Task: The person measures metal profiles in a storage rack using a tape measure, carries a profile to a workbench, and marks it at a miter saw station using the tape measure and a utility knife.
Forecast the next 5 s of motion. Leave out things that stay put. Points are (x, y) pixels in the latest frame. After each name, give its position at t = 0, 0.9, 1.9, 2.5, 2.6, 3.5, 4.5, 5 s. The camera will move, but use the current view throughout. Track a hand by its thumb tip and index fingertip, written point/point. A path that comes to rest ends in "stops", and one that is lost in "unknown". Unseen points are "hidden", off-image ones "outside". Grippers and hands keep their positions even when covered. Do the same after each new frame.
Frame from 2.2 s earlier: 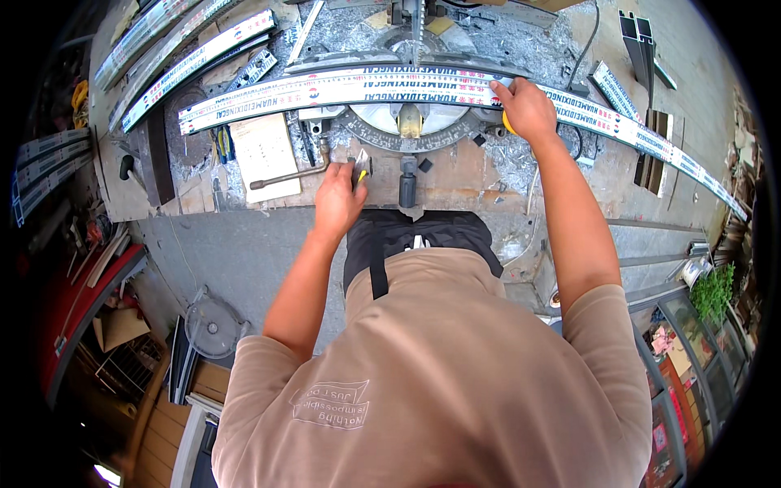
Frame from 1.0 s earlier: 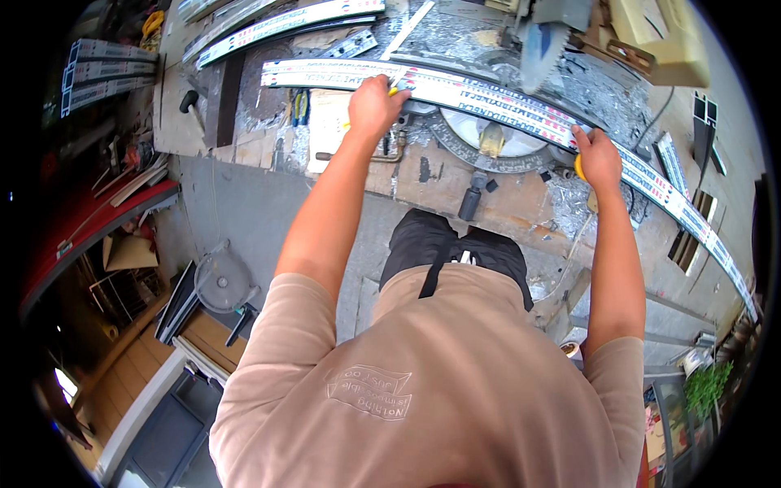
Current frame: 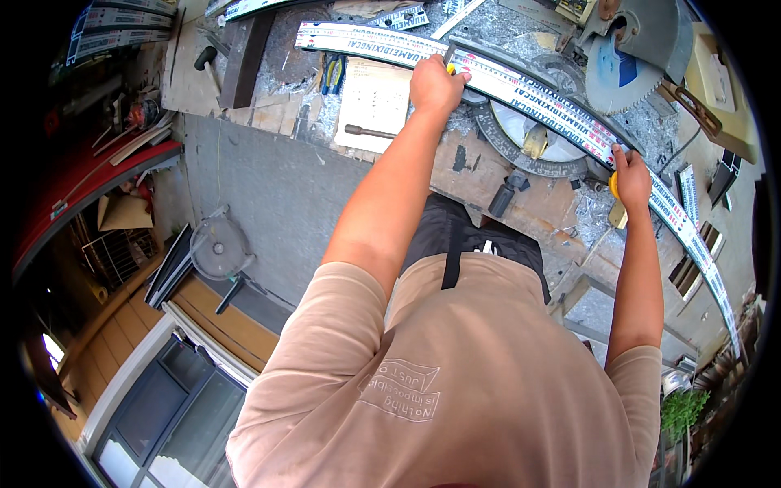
yellow tape measure: (615, 185) (613, 184) (606, 179) (611, 181) (612, 183) (628, 195) (610, 179) (605, 178)
yellow utility knife: (449, 66) (443, 65) (493, 115) (454, 79) (443, 69) (419, 59) (494, 137) (526, 161)
left hand: (467, 80)/(444, 74) (467, 79)/(441, 75) (496, 116)/(501, 87) (460, 80)/(451, 49) (450, 70)/(437, 42) (428, 58)/(417, 36) (511, 132)/(502, 132) (549, 131)/(546, 147)
right hand: (616, 145)/(623, 167) (613, 146)/(621, 167) (611, 145)/(617, 165) (614, 143)/(622, 165) (615, 145)/(623, 166) (623, 160)/(631, 169) (614, 146)/(623, 164) (612, 144)/(619, 162)

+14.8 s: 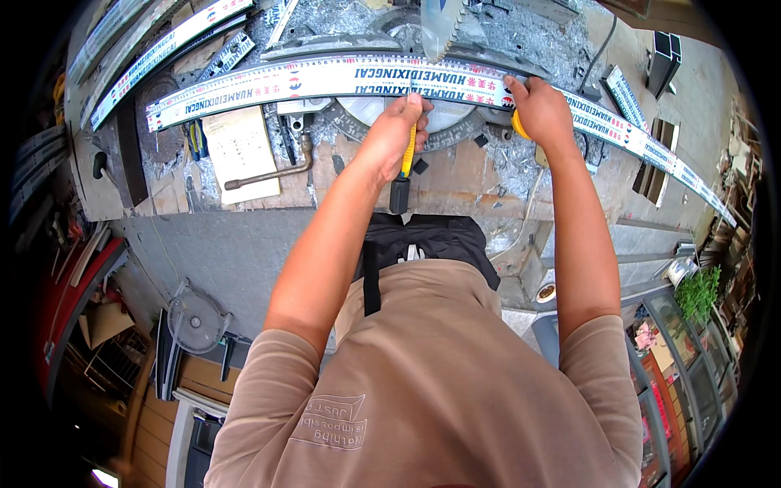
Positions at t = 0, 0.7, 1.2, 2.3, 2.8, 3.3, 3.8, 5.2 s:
yellow utility knife: (410, 146) (413, 140) (414, 140) (414, 139) (414, 138) (404, 150) (361, 172) (336, 173)
left hand: (417, 95)/(430, 113) (418, 88)/(432, 108) (419, 87)/(433, 110) (419, 87)/(432, 108) (418, 84)/(432, 107) (417, 91)/(429, 112) (368, 175)/(357, 163) (315, 185)/(310, 165)

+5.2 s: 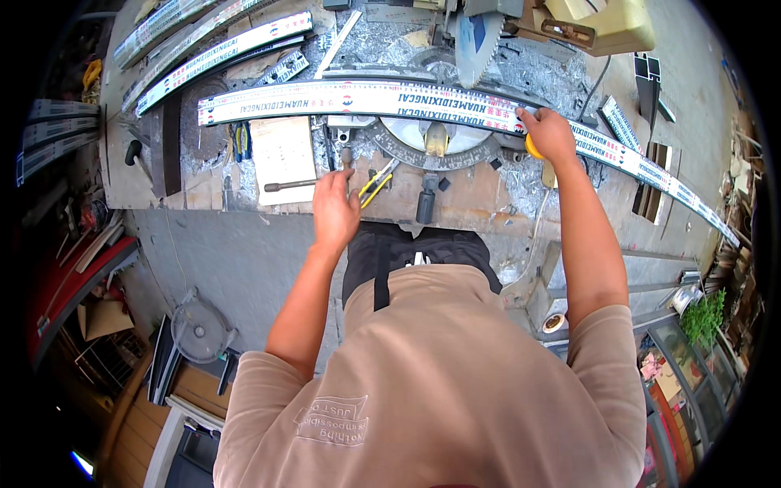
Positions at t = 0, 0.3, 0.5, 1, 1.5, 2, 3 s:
yellow tape measure: (533, 146) (533, 146) (537, 146) (522, 218) (493, 222) (486, 186) (456, 172)
miter saw head with beige handle: (483, 20) (483, 20) (483, 20) (483, 20) (483, 20) (483, 20) (491, 88)
left hand: (353, 192)/(350, 173) (336, 177)/(333, 158) (331, 166)/(326, 144) (333, 119)/(303, 76) (340, 127)/(319, 78) (343, 123)/(322, 86) (339, 117)/(323, 78)
right hand: (519, 111)/(536, 126) (520, 112)/(537, 126) (524, 111)/(541, 125) (491, 183)/(494, 182) (484, 182)/(491, 191) (489, 174)/(505, 170) (578, 81)/(604, 65)

